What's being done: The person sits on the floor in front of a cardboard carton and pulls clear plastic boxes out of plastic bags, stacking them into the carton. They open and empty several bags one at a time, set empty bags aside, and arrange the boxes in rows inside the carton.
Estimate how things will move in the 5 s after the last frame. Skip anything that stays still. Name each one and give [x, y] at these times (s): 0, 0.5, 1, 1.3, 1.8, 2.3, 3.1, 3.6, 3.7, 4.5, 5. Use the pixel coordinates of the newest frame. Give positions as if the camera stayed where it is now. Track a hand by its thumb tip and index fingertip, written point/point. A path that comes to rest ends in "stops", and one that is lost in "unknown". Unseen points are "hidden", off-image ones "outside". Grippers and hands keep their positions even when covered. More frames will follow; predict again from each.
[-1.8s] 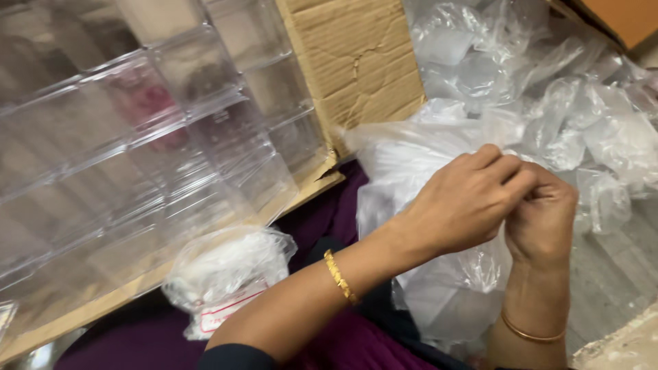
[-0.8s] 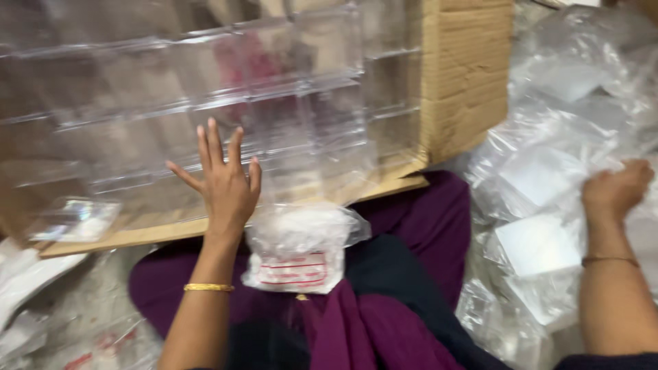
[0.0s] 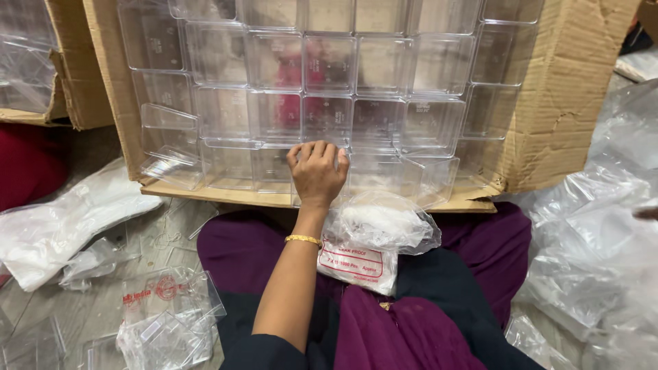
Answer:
clear plastic lid: [190, 300] [190, 300] [190, 300] [190, 300] [190, 300] [190, 300] [193, 300] [237, 114] stops
clear plastic lid: hidden hidden hidden hidden hidden hidden hidden hidden hidden [195, 317] [210, 310]
left hand: [341, 150]/[334, 151] [341, 152]/[332, 155] [344, 153]/[335, 155] [344, 150]/[333, 153] [341, 150]/[332, 154] [346, 149]/[336, 153] [216, 274]/[215, 253] [161, 265]/[146, 258] [172, 298]/[160, 294] [184, 321]/[171, 317] [229, 310]/[201, 307]
right hand: [612, 197]/[622, 189] [363, 145]/[370, 120] [364, 154]/[367, 146] [361, 153]/[366, 149] [355, 164]/[358, 154] [374, 163]/[363, 152] [374, 157]/[365, 150] [377, 158]/[368, 147] [373, 155]/[361, 137] [259, 284]/[246, 285] [258, 287]/[245, 288]

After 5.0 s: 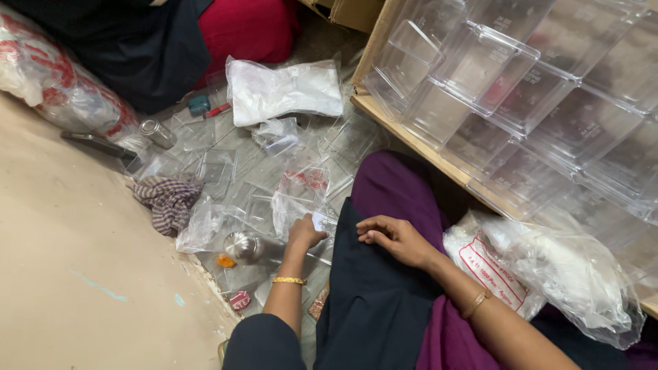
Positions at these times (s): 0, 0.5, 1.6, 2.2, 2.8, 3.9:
clear plastic lid: [317, 221] [302, 203] [373, 216] [371, 218] [335, 241] outside
clear plastic lid: [214, 173] [214, 173] [214, 173] [235, 173] [310, 159] [603, 37]
left hand: [328, 232]/[311, 214] [322, 211]/[310, 203] [257, 204]/[249, 189] [242, 158]/[236, 145] [298, 142]/[303, 138] [531, 72]/[554, 36]
right hand: [370, 233]/[359, 226] [371, 226]/[362, 212] [388, 206]/[382, 191] [386, 206]/[381, 191] [342, 233]/[333, 216] outside

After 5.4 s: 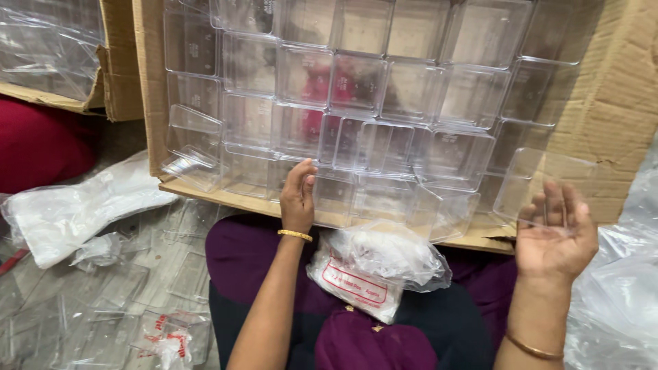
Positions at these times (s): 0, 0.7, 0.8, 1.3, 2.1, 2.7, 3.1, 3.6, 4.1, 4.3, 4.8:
clear plastic lid: [545, 192] [547, 194] [539, 190] [449, 181] [403, 206] [400, 198] [401, 198] [389, 204] [384, 219] [394, 205] [406, 209]
clear plastic box: [382, 200] [382, 200] [399, 183] [392, 204] [367, 209] [373, 199] [382, 206] [382, 210] [380, 224] [391, 210] [402, 214]
left hand: [312, 175]/[313, 167] [386, 174]/[386, 161] [385, 169]/[379, 153] [365, 187]/[375, 186] [346, 177]/[379, 177] [355, 167]/[378, 165] [374, 166]/[377, 137] [356, 172]/[367, 175] [342, 184]/[362, 192] [334, 195]/[366, 174] [362, 201]/[368, 174]
right hand: [580, 204]/[569, 189] [546, 219]/[564, 196] [531, 218]/[545, 196] [436, 221]/[460, 182] [393, 253]/[414, 192] [380, 255]/[407, 157] [391, 248]/[403, 159] [379, 267]/[407, 184] [380, 257]/[402, 202] [386, 248]/[414, 193] [407, 251]/[435, 196]

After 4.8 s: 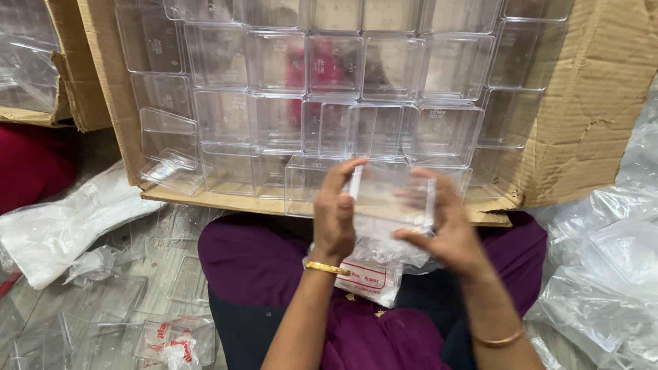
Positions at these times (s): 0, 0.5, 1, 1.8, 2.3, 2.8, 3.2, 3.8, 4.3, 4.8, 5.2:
clear plastic lid: [393, 197] [489, 181] [463, 192] stops
clear plastic lid: [376, 132] [376, 132] [342, 98] [433, 153] [418, 169] [430, 172] [404, 190] [405, 198] [398, 179] [522, 129] [475, 139]
clear plastic box: [391, 200] [487, 183] [463, 194] stops
clear plastic box: [223, 119] [223, 119] [223, 119] [219, 119] [382, 168] [373, 183] [377, 190] [398, 206] [396, 183] [514, 134] [473, 142]
left hand: [350, 191]/[355, 160] [335, 149]/[333, 133] [332, 122]/[338, 88] [209, 102]/[194, 102] [363, 156]/[360, 145] [345, 149]/[363, 142] [352, 155]/[378, 153] [368, 159]/[381, 134] [320, 163]/[368, 147] [343, 129]/[334, 117] [329, 125]/[324, 108]
right hand: [402, 236]/[425, 176] [491, 186]/[511, 156] [446, 178]/[482, 131] [486, 151]/[455, 108] [421, 160]/[415, 128] [406, 219]/[445, 115] [395, 245]/[413, 136] [412, 228]/[397, 164] [394, 229]/[421, 153] [510, 167]/[553, 114] [480, 138]/[513, 101]

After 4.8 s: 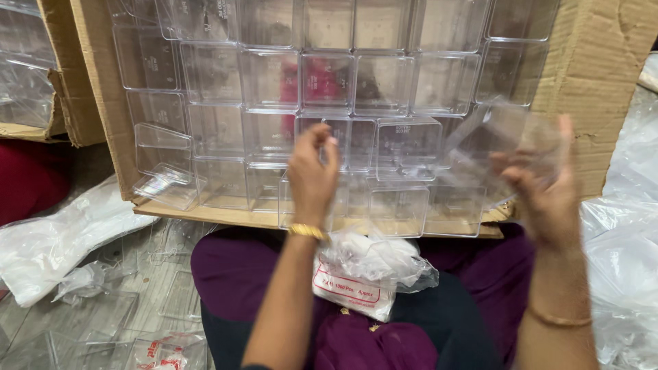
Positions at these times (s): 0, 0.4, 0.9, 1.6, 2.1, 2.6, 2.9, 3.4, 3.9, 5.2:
clear plastic lid: [329, 142] [334, 142] [361, 116] [409, 126] [398, 135] [409, 132] [392, 139] [390, 161] [384, 173] [363, 165]
clear plastic lid: [509, 144] [466, 153] stops
clear plastic box: [502, 149] [464, 155] stops
clear plastic box: [197, 18] [197, 18] [197, 18] [230, 63] [332, 111] [352, 137] [331, 157] [352, 164] [357, 172] [361, 168]
left hand: [336, 144]/[327, 131] [323, 139]/[317, 123] [356, 116]/[355, 92] [243, 61]/[223, 45] [304, 123]/[300, 108] [299, 135]/[312, 118] [289, 155]/[319, 142] [314, 153]/[333, 137] [326, 163]/[340, 149] [287, 129]/[341, 131]
right hand: [499, 180]/[539, 129] [471, 151]/[500, 116] [380, 128]/[379, 102] [394, 161]/[414, 118] [379, 178]/[415, 98] [383, 177]/[425, 102] [369, 187]/[406, 102] [365, 222]/[409, 114] [367, 229]/[393, 125] [367, 202]/[387, 143]

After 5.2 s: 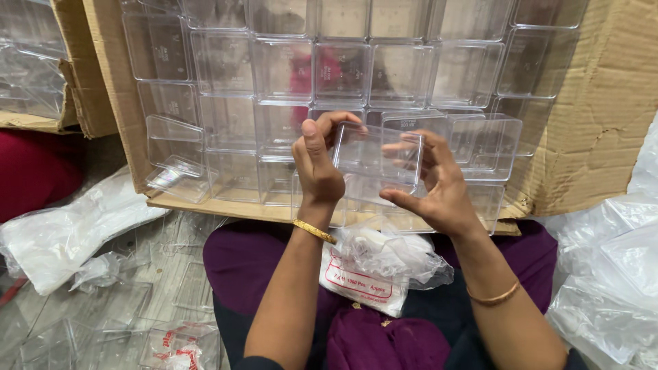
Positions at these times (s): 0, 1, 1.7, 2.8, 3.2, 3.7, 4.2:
clear plastic lid: [378, 159] [343, 134] stops
clear plastic lid: [175, 142] [168, 118] [371, 63] [415, 125] [399, 160] [397, 172] [391, 155]
clear plastic box: [376, 162] [343, 138] stops
clear plastic box: [154, 8] [154, 8] outside [350, 138] [373, 160] [374, 171] [392, 156]
left hand: [301, 122]/[355, 124] [197, 106]/[190, 100] outside [377, 193]/[331, 72] [389, 228]/[360, 95] [392, 231]/[387, 128] [330, 140]/[356, 110]
right hand: [381, 197]/[403, 136] [347, 147]/[358, 96] [342, 110]/[379, 37] [393, 206]/[437, 56] [390, 233]/[401, 103] [389, 244]/[388, 123] [386, 201]/[423, 134]

